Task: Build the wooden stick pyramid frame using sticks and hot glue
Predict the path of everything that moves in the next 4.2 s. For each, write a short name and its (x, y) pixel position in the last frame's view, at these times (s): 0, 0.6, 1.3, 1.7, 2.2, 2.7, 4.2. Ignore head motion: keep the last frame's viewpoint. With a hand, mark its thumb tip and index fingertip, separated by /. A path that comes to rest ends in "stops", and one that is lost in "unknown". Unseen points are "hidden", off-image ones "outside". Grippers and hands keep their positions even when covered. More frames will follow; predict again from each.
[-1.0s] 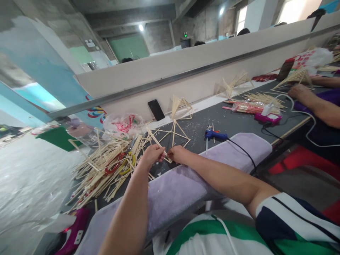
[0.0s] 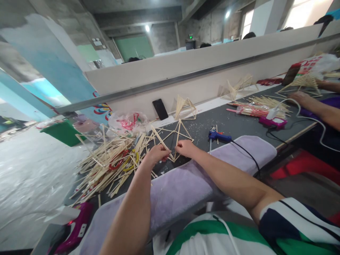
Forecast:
left hand: (172, 151)/(169, 153) (171, 147)/(168, 152) (166, 141)/(166, 146) (161, 137)/(163, 142) (162, 137)/(163, 143) (169, 144)/(168, 149) (169, 156)/(168, 154)

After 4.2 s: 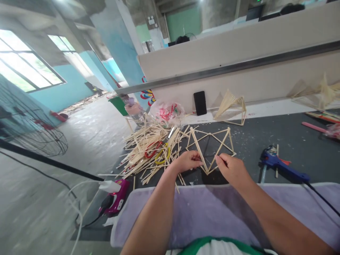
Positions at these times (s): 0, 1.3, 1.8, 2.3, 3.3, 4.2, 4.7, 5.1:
thin wooden stick: hidden hidden hidden hidden (157, 154) (202, 154) (227, 142) (213, 142)
left hand: (203, 166)/(203, 163) (184, 143)/(184, 143) (165, 146)/(161, 152) unknown

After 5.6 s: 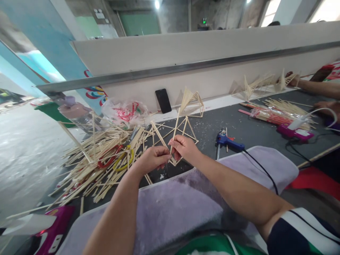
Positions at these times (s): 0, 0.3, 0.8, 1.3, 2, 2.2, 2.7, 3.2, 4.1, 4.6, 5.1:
thin wooden stick: (175, 132) (174, 132) (172, 132) (156, 125) (158, 146) (156, 148) (148, 151) (149, 152) (149, 146) (152, 148) (157, 151)
blue hot glue gun: (228, 142) (228, 142) (228, 142) (228, 142) (228, 142) (228, 142) (223, 139) (227, 130) (191, 135) (193, 160) (192, 165)
left hand: (171, 157)/(169, 162) (169, 157)/(164, 161) (170, 158)/(167, 161) (165, 152)/(164, 156) (166, 147)/(170, 143) (157, 142)/(165, 144) (149, 141)/(154, 145) (150, 144)/(156, 147) (152, 140)/(156, 148) (155, 142)/(160, 147) (162, 147)/(165, 147)
right hand: (170, 142)/(170, 146) (169, 142)/(168, 146) (170, 144)/(167, 149) (173, 141)/(171, 143) (169, 156)/(169, 159) (177, 150)/(174, 152) (232, 145)/(224, 135) (232, 138)/(226, 126) (193, 143)/(189, 137) (199, 162)/(196, 160) (200, 166)/(196, 164)

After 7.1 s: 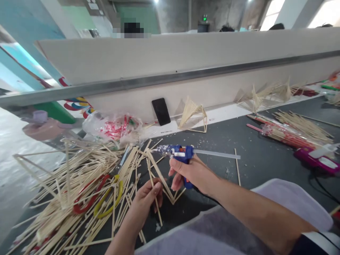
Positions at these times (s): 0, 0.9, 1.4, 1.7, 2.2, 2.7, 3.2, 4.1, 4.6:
thin wooden stick: (154, 190) (155, 190) (156, 190) (155, 189) (155, 191) (148, 193) (143, 199) (148, 207) (139, 199)
blue hot glue gun: (178, 154) (177, 154) (177, 154) (185, 148) (183, 151) (179, 157) (179, 163) stops
left hand: (162, 184)/(165, 186) (164, 183)/(166, 191) (163, 184)/(166, 187) (163, 185)/(164, 184) (162, 184)/(163, 187) (146, 181)/(153, 180) (147, 199)/(149, 182) (151, 204)/(155, 186) (141, 199)/(144, 185)
right hand: (172, 159)/(172, 171) (168, 160)/(171, 176) (168, 161)/(172, 177) (177, 154)/(178, 170) (177, 157)/(177, 174) (172, 165)/(173, 178) (169, 175)/(172, 185) (168, 175)/(178, 187) (167, 179)/(176, 188)

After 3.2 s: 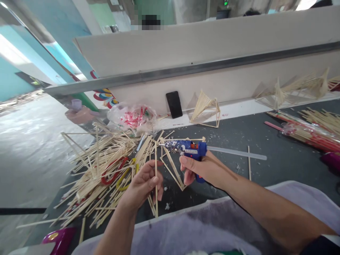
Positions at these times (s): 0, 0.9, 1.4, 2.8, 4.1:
thin wooden stick: (156, 178) (160, 185) (153, 177) (136, 169) (162, 171)
blue hot glue gun: (190, 149) (189, 150) (188, 151) (175, 183) (236, 154)
left hand: (159, 178)/(161, 165) (163, 183)/(166, 169) (155, 177)/(157, 166) (134, 162)/(134, 161) (163, 168)/(162, 163)
right hand: (181, 159)/(183, 169) (180, 159)/(188, 172) (179, 163)/(186, 173) (173, 200)/(181, 196) (210, 168)/(206, 163)

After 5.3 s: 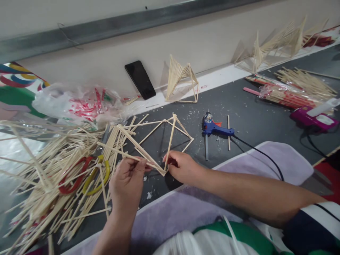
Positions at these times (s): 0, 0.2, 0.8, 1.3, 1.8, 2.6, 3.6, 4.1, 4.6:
thin wooden stick: (129, 157) (131, 155) (141, 152) stops
left hand: (145, 161)/(144, 162) (145, 159)/(144, 162) (149, 155)/(146, 160) (150, 150)/(137, 152) (148, 145)/(146, 145) (148, 147)/(143, 147) (146, 148)/(143, 146) (151, 151)/(146, 149) (152, 153)/(147, 151)
right hand: (172, 168)/(164, 165) (165, 173)/(163, 165) (163, 170)/(164, 168) (163, 169)/(164, 167) (163, 169)/(163, 167) (163, 169)/(164, 167) (163, 170)/(164, 167) (163, 169)/(163, 166) (167, 168)/(164, 167)

